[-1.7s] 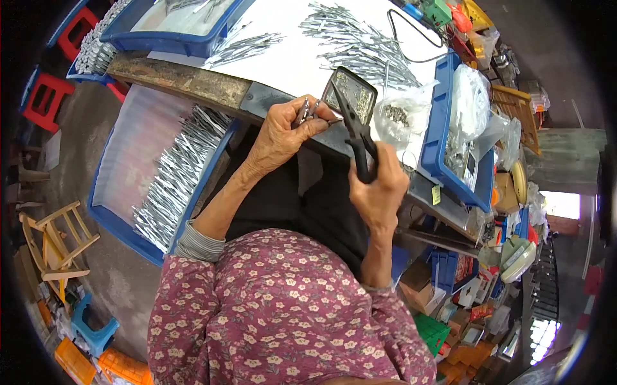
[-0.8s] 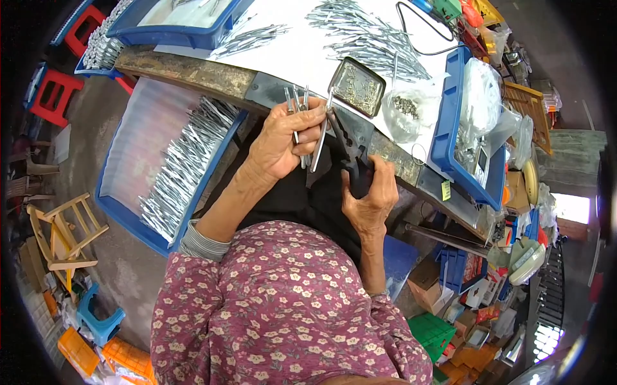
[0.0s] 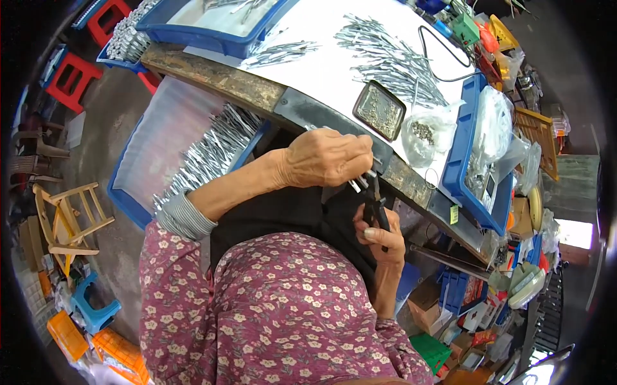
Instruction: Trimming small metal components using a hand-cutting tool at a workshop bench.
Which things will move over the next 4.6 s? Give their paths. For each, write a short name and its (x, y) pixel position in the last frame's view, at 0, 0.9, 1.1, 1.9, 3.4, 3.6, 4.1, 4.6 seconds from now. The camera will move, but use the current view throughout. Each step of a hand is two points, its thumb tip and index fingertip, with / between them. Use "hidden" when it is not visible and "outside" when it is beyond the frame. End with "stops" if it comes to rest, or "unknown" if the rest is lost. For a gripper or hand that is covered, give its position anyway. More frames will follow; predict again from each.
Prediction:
black-handled pliers: (375, 202) (332, 188) (330, 190) (330, 191) (364, 167) (364, 175) (376, 194) (359, 184)
bunch of thin silver metal pieces: (342, 162) (267, 43) (268, 44) (270, 43) (329, 134) (341, 123) (352, 154) (284, 33)
left hand: (355, 159)/(363, 153) (286, 62)/(281, 53) (282, 61)/(281, 54) (281, 58)/(286, 52) (347, 122)/(351, 119) (351, 130)/(347, 121) (368, 156)/(366, 151) (292, 39)/(290, 40)
right hand: (369, 232)/(357, 214) (328, 220)/(328, 207) (326, 221)/(326, 208) (324, 222)/(326, 208) (355, 188)/(378, 173) (344, 207)/(355, 193) (374, 225)/(359, 210) (354, 214)/(344, 204)

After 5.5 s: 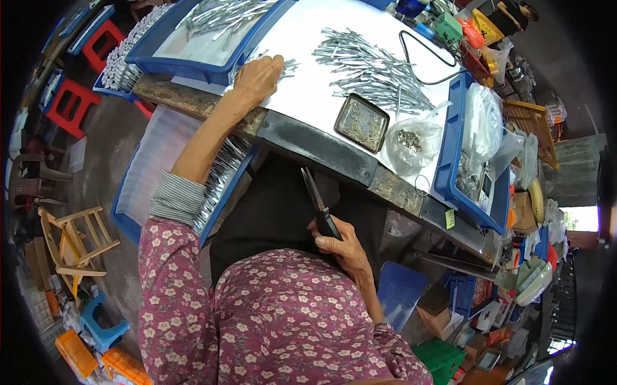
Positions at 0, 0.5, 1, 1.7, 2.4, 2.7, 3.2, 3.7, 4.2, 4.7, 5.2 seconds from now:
black-handled pliers: (320, 208) (326, 204) (370, 182) (385, 168) (360, 190) (354, 192) (348, 198) (348, 218) (302, 212) (296, 218) (293, 218)
bunch of thin silver metal pieces: (258, 60) (269, 66) (304, 126) (320, 143) (307, 159) (305, 164) (305, 150) (310, 195) (194, 187) (181, 204) hidden
left hand: (271, 72)/(271, 70) (285, 79)/(278, 78) (329, 140)/(328, 133) (343, 160)/(342, 153) (322, 146)/(331, 143) (320, 150)/(333, 148) (331, 157)/(330, 155) (325, 191)/(320, 189) (190, 171)/(193, 170) (179, 189)/(179, 188) (192, 203)/(182, 199)
right hand: (319, 240)/(313, 232) (321, 237)/(320, 226) (349, 211)/(361, 198) (367, 189)/(388, 174) (351, 209)/(373, 193) (350, 210)/(371, 194) (332, 226)/(346, 211) (347, 249)/(337, 236) (306, 239)/(307, 233) (299, 242)/(304, 237) (299, 240)/(304, 237)

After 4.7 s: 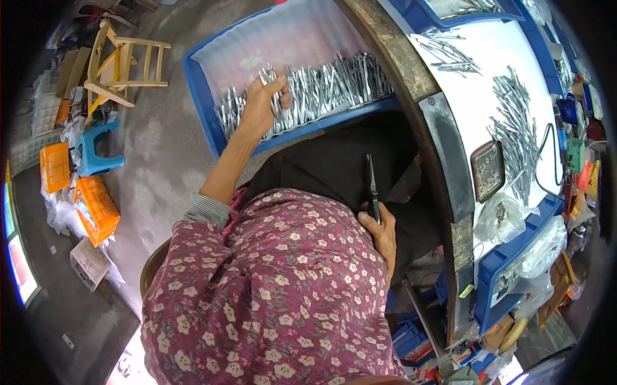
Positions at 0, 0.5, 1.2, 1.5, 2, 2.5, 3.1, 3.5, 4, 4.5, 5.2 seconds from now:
black-handled pliers: (373, 191) (371, 188) (366, 193) (361, 192) (366, 195) (435, 226) (482, 204) (481, 210) (460, 224) (447, 217) (440, 230)
thin silver metal piece: hidden hidden hidden hidden (487, 88) (495, 133) (476, 186) (475, 186) (464, 188) (451, 193) (468, 195)
left hand: (284, 78)/(283, 77) (284, 100)/(277, 89) (450, 73)/(455, 68) (450, 66)/(452, 65) (473, 86)/(475, 81) (493, 141)/(493, 138) (472, 189)/(476, 186) (469, 189)/(474, 188) (478, 174)/(481, 178) (473, 171)/(473, 181) (461, 189)/(473, 188)
right hand: (362, 215)/(364, 210) (362, 212)/(364, 211) (355, 216)/(366, 208) (349, 217)/(362, 209) (353, 221)/(365, 211) (403, 245)/(422, 224) (461, 215)/(486, 218) (470, 231)/(495, 232) (439, 230)/(466, 234) (432, 228)/(460, 233) (412, 249)/(418, 235)

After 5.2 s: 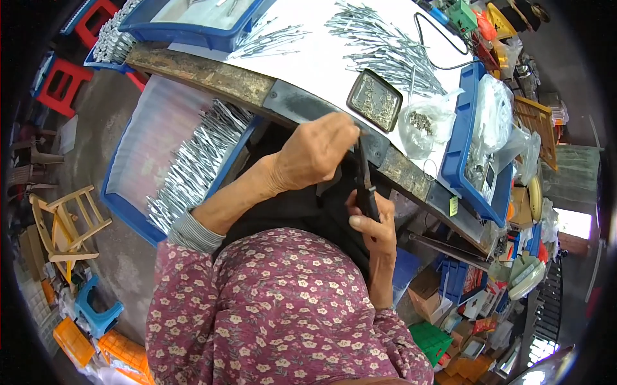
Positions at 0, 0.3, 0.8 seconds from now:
black-handled pliers: (366, 185) (354, 184) (334, 184)
thin silver metal piece: (355, 140) (339, 130) hidden
left hand: (347, 140)/(353, 131) (338, 123)/(338, 112) (279, 52)/(279, 45)
right hand: (351, 219)/(352, 203) (347, 219)/(337, 202) (331, 220)/(324, 209)

